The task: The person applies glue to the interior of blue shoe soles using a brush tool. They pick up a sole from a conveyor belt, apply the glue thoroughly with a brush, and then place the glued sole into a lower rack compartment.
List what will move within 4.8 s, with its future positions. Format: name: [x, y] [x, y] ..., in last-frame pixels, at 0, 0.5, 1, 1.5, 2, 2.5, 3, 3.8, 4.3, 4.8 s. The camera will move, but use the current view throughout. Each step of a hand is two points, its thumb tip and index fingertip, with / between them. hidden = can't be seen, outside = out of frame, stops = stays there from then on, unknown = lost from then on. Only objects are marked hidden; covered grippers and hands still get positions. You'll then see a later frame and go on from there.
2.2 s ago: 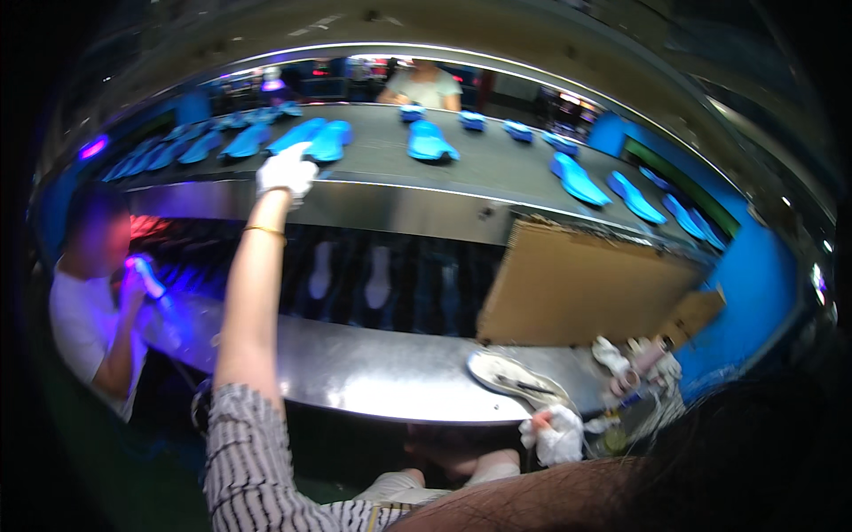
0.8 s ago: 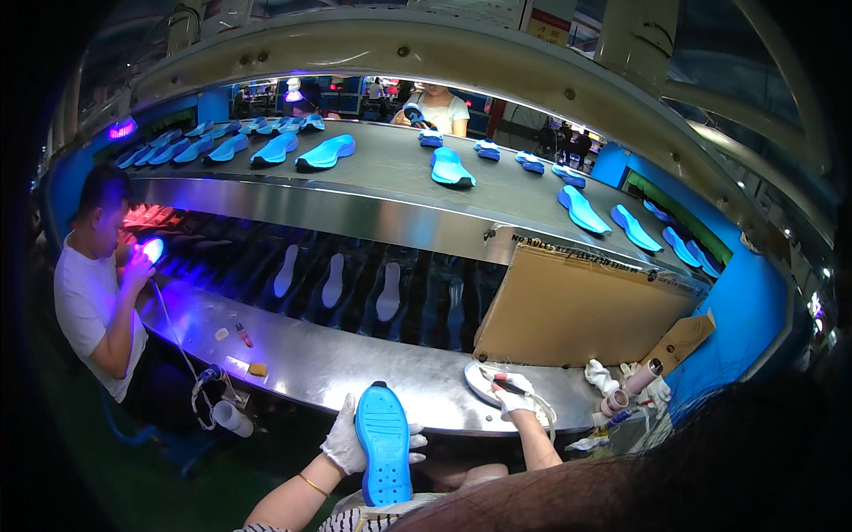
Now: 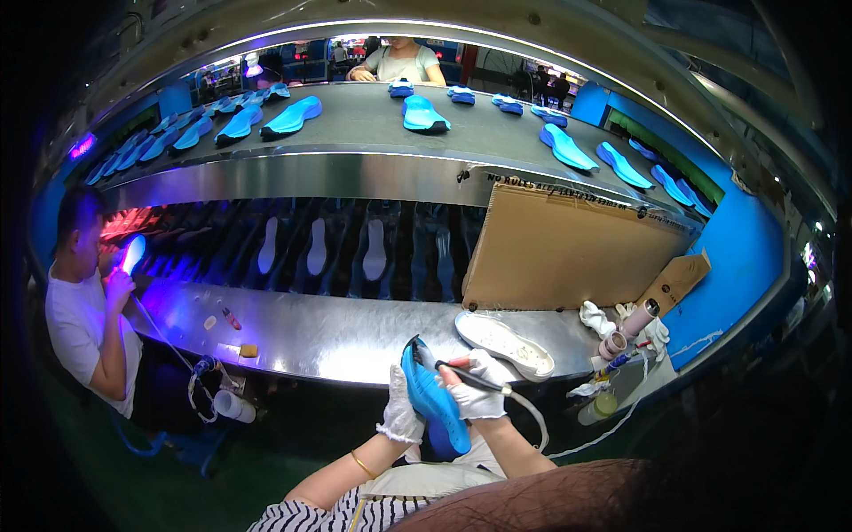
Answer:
blue shoe sole: [433, 396] [414, 396] [400, 401] [406, 379] [368, 329] [405, 337] [410, 346] [356, 308] [424, 386] [411, 372]
black glue brush with hose: [459, 371] [445, 399] [427, 421] [451, 414] [437, 400] [440, 388] [439, 379] [471, 355] [466, 364] [444, 403]
left hand: [387, 365]/[425, 355] [368, 357]/[423, 356] [361, 351]/[415, 357] [366, 366]/[431, 372] [321, 334]/[391, 311] [374, 333]/[419, 320] [420, 316]/[430, 322] [320, 266]/[373, 268] [400, 358]/[439, 363] [380, 347]/[425, 349]
right hand: [441, 373]/[450, 367] [427, 400]/[433, 392] [418, 426]/[425, 417] [437, 418]/[441, 412] [422, 402]/[425, 396] [428, 401]/[429, 391] [427, 396]/[427, 387] [457, 362]/[463, 354] [449, 368]/[457, 356] [426, 403]/[430, 384]

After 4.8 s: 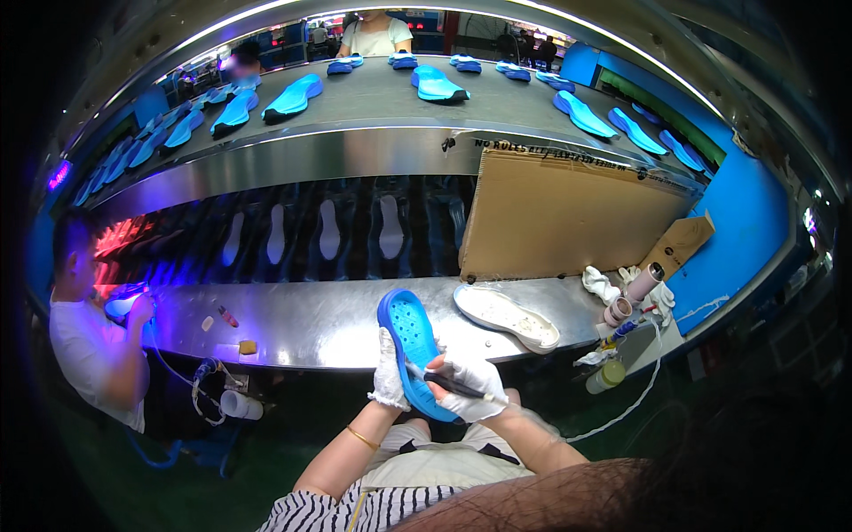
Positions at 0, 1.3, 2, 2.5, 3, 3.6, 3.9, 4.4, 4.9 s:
blue shoe sole: [415, 354] [399, 303] [393, 292] [408, 293] [426, 304] [440, 346] [439, 342] [421, 322] [425, 337]
black glue brush with hose: [450, 384] [454, 374] [447, 386] [446, 392] [448, 383] [470, 367] [488, 357] [460, 368] [469, 328]
left hand: [382, 331]/[428, 329] [355, 320]/[411, 302] [353, 299]/[399, 292] [356, 298]/[398, 293] [392, 288]/[435, 299] [425, 314]/[446, 333] [417, 308]/[446, 329] [390, 319]/[425, 318] [392, 337]/[431, 328]
right hand: [432, 385]/[435, 366] [436, 380]/[440, 373] [432, 397]/[436, 386] [434, 403]/[436, 392] [436, 393]/[430, 385] [455, 381]/[453, 373] [472, 375]/[471, 365] [434, 379]/[435, 371] [450, 331]/[455, 324]

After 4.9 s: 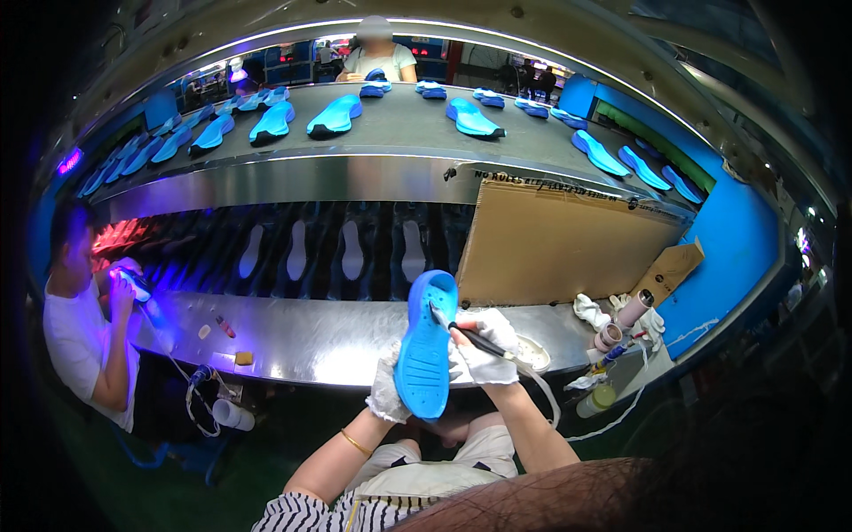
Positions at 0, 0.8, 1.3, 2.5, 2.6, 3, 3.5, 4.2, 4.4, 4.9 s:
blue shoe sole: [427, 344] [418, 338] [396, 132] [417, 116] stops
blue shoe sole: [334, 116] [334, 116] [334, 116] [308, 175] [327, 277] [401, 427] [428, 411] [426, 424] [428, 413] [385, 360]
black glue brush with hose: [469, 336] [466, 337] [531, 354] [499, 366] [499, 369] [485, 388] [457, 393] [475, 429] [468, 434] [462, 409]
left hand: [396, 343]/[433, 338] [390, 327]/[425, 331] [354, 121]/[406, 126] [216, 141]/[249, 137] [210, 183]/[238, 210] [351, 364]/[418, 378] [377, 369]/[433, 364] [384, 393]/[439, 396] [392, 396]/[441, 398] [338, 362]/[409, 341]
right hand: [451, 339]/[456, 332] [459, 346]/[459, 340] [506, 354]/[519, 347] [488, 368]/[497, 356] [489, 370]/[498, 359] [475, 389]/[485, 379] [435, 398]/[443, 386] [460, 435]/[465, 428] [459, 434]/[465, 430] [450, 420]/[451, 415]

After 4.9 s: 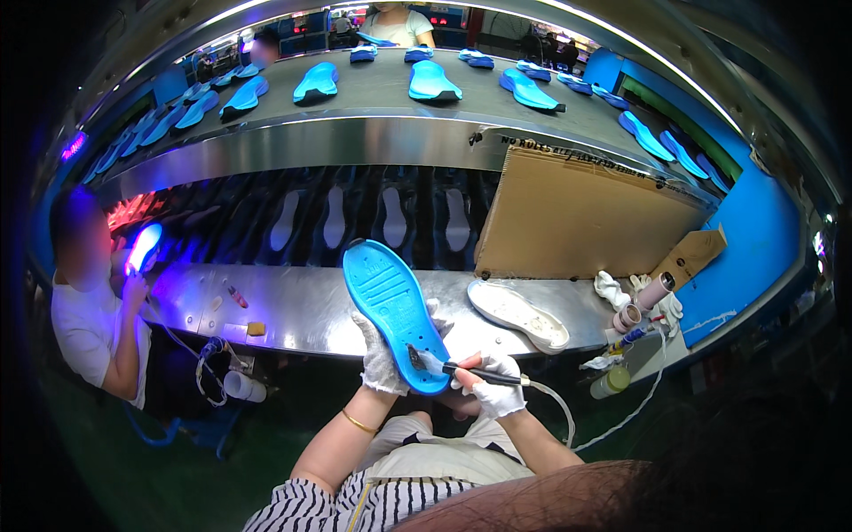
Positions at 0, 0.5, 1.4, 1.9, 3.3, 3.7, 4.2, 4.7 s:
blue shoe sole: [395, 317] [421, 312] [430, 325] [369, 310] [416, 340] [421, 322] [415, 314] [433, 307]
black glue brush with hose: [466, 371] [461, 373] [475, 345] [492, 336] [476, 367] [461, 395] [471, 391] [474, 403]
left hand: [350, 316]/[421, 299] [382, 318]/[435, 296] [435, 290]/[446, 293] [332, 265]/[388, 265] [366, 321]/[422, 311] [375, 332]/[437, 317] [367, 331]/[431, 308] [379, 311]/[435, 298]
right hand: [453, 380]/[455, 376] [451, 388]/[449, 378] [463, 364]/[463, 359] [479, 345]/[487, 337] [460, 376]/[460, 367] [446, 401]/[449, 389] [457, 401]/[458, 393] [462, 412]/[463, 405]

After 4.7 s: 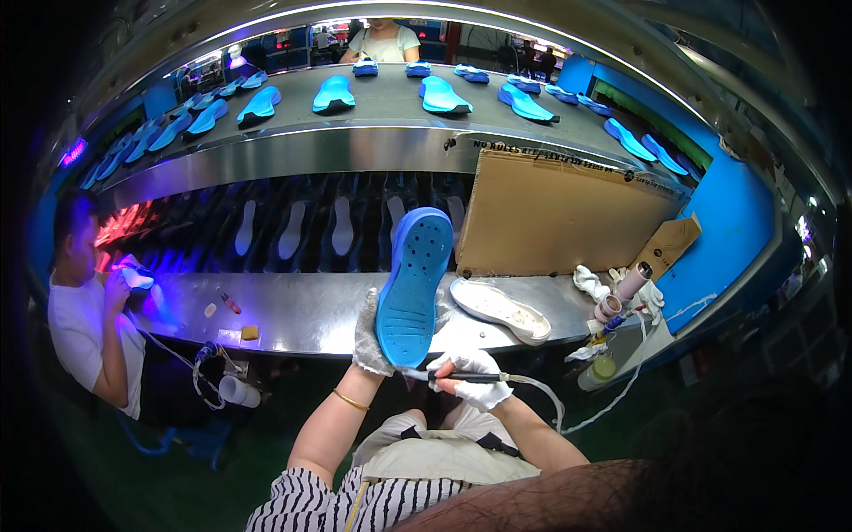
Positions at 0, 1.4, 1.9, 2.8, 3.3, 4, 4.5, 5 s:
blue shoe sole: [413, 287] [456, 315] [437, 317] [442, 329] [422, 237] [400, 85] stops
blue shoe sole: [334, 94] [334, 94] [334, 94] [334, 94] [334, 94] [360, 86] [291, 100] [332, 275]
black glue brush with hose: [453, 376] [477, 361] [457, 383] [481, 334] [528, 323] [528, 325] [510, 324] [505, 325]
left hand: [366, 291]/[416, 283] [426, 292]/[462, 309] [406, 312]/[451, 315] [409, 319]/[450, 322] [386, 212]/[442, 221] [362, 99]/[359, 77] [300, 118]/[296, 116] [270, 160]/[302, 193]
right hand: [441, 386]/[442, 378] [463, 369]/[466, 359] [446, 379]/[452, 372] [466, 337]/[470, 326] [507, 327]/[516, 319] [509, 327]/[520, 317] [496, 325]/[506, 316] [490, 327]/[503, 317]

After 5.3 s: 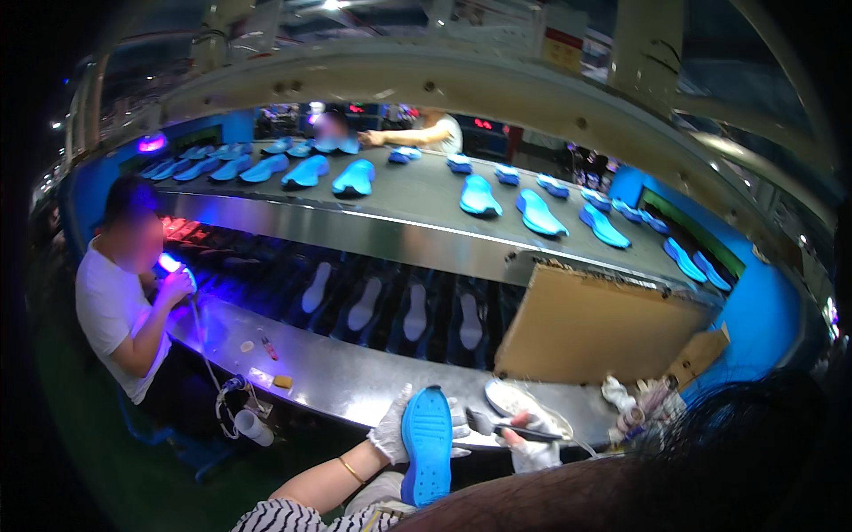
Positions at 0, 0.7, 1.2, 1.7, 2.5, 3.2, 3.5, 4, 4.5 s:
blue shoe sole: [427, 447] [448, 429] [424, 409] [433, 381] [417, 370] [464, 385] [454, 391] [450, 391] [404, 400]
black glue brush with hose: [514, 430] [480, 421] hidden hidden [483, 428] [478, 427] [471, 428] [482, 414] [484, 417]
left hand: [415, 382]/[462, 405] [427, 398]/[463, 402] [382, 410]/[433, 411] [382, 411]/[440, 408] [377, 369]/[448, 361] [449, 370]/[472, 374] [462, 361]/[471, 369] [468, 360]/[475, 372] [395, 363]/[432, 376]
right hand: [507, 430]/[517, 423] [481, 424]/[490, 420] [457, 413]/[462, 410] [449, 415]/[451, 412] [468, 430]/[469, 427] [467, 437]/[468, 430] [461, 436]/[461, 431] [477, 426]/[476, 421] [473, 422]/[481, 412]

